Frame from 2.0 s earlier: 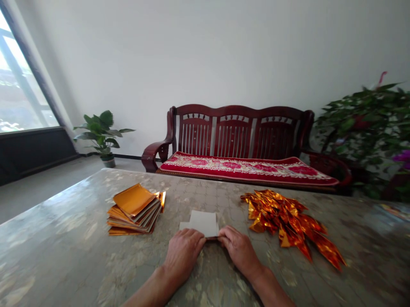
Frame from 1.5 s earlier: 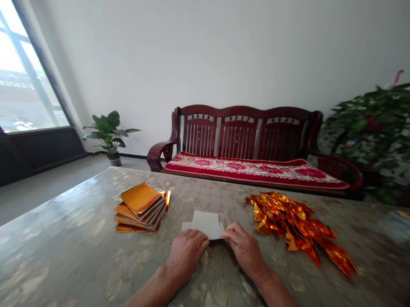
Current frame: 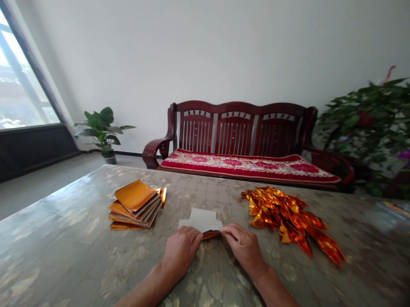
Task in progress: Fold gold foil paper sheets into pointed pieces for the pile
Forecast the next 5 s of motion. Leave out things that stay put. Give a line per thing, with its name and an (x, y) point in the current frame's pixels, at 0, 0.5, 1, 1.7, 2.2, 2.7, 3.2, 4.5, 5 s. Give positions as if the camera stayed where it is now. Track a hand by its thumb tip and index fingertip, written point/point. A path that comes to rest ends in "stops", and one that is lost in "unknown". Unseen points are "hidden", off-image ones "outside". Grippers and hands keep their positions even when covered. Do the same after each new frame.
gold foil sheet with white back: hidden hidden hidden hidden (213, 248) (203, 225) (208, 223) (215, 223) (216, 223)
bundle of white-backed foil sheets: (202, 223) (203, 222) (202, 222) (200, 224) (197, 226) (165, 198) (132, 200) (124, 225) (124, 225)
left hand: (201, 233)/(199, 245) (201, 233)/(200, 245) (201, 232)/(201, 243) (209, 241)/(207, 237) (206, 244)/(208, 227) (156, 202)/(163, 187) (136, 210)/(143, 202) (205, 232)/(206, 235) (205, 231)/(207, 236)
right hand: (224, 231)/(221, 233) (224, 233)/(225, 239) (223, 231)/(227, 237) (225, 246)/(223, 246) (223, 251)/(220, 250) (223, 241)/(219, 244) (217, 242)/(220, 245) (226, 232)/(224, 232) (227, 230)/(227, 237)

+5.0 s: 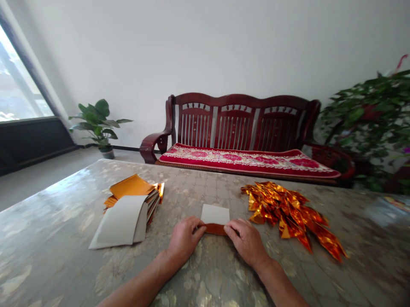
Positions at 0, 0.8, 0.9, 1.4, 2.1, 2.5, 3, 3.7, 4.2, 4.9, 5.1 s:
left hand: (204, 226)/(206, 231) (202, 233)/(202, 237) (204, 232)/(201, 239) (200, 231)/(198, 236) (201, 231)/(195, 235) stops

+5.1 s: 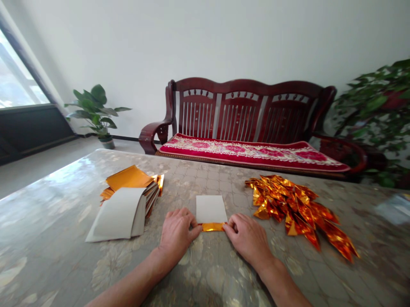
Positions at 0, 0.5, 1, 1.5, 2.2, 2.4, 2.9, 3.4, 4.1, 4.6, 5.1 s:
left hand: (200, 226)/(195, 231) (203, 227)/(195, 230) (203, 227)/(196, 225) (202, 228)/(202, 219) (200, 225)/(201, 220) (200, 226)/(200, 219) (201, 226)/(201, 220) (204, 225)/(210, 220) (209, 238)/(218, 228) (208, 239)/(218, 230) (203, 240)/(207, 236)
right hand: (227, 223)/(232, 230) (228, 222)/(232, 229) (229, 222)/(232, 229) (229, 223)/(232, 229) (238, 214)/(234, 221) (228, 217)/(229, 222) (230, 222)/(232, 228) (230, 222)/(231, 227) (230, 223)/(231, 224) (226, 223)/(223, 223) (227, 229)/(219, 230)

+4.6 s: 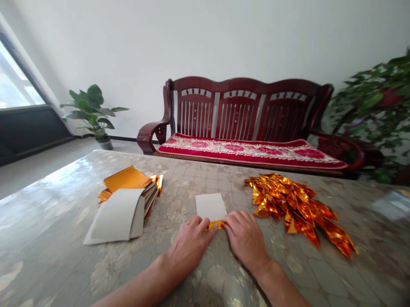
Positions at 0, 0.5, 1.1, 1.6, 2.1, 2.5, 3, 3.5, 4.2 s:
gold foil sheet with white back: (211, 210) (211, 211) (208, 211) (202, 217) (204, 230) (202, 252) (204, 252) (215, 208) (216, 210)
left hand: (208, 239)/(218, 229) (203, 240)/(207, 236) (202, 244)/(205, 241) (210, 250)/(215, 250) (208, 229)/(217, 230) (204, 226)/(206, 212) (202, 220)/(201, 221) (200, 219)/(205, 221) (207, 221)/(203, 225)
right hand: (226, 223)/(223, 223) (227, 228)/(219, 229) (233, 218)/(233, 220) (224, 219)/(225, 215) (219, 226)/(218, 219) (215, 231)/(212, 226) (216, 228)/(215, 228) (231, 222)/(222, 220) (223, 224)/(220, 227)

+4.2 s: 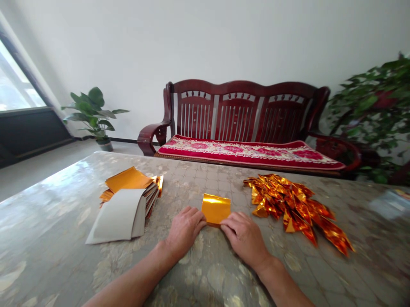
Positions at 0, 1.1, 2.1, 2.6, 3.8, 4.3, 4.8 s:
left hand: (207, 220)/(203, 225) (205, 217)/(197, 222) (205, 219)/(198, 220) (214, 233)/(218, 229) (206, 221)/(197, 217) (204, 220)/(201, 218) (203, 217)/(199, 211)
right hand: (223, 223)/(220, 226) (225, 219)/(226, 224) (225, 220)/(225, 221) (226, 221)/(228, 220) (235, 224)/(230, 231) stops

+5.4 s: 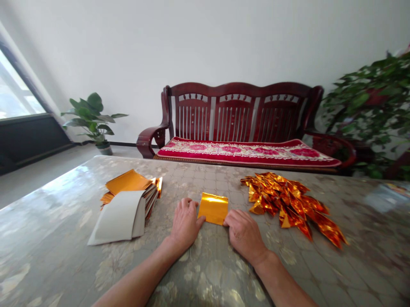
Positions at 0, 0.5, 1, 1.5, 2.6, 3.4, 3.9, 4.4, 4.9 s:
gold foil sheet with white back: (213, 209) (213, 210) (214, 203) (218, 203) (214, 199) (214, 208) (216, 212) stops
left hand: (201, 215)/(198, 206) (201, 216)/(200, 212) (205, 212)/(202, 210) (214, 214)/(209, 221) (221, 220)/(222, 231) (205, 216)/(210, 214) (209, 221)/(206, 229) (206, 219)/(209, 221) (205, 216)/(205, 218)
right hand: (234, 221)/(227, 228) (234, 221)/(227, 228) (229, 214)/(230, 204) (229, 210)/(231, 215) (222, 211)/(223, 219) (227, 218)/(222, 216) (222, 224)/(222, 228) (226, 219)/(224, 223) (226, 219)/(225, 222)

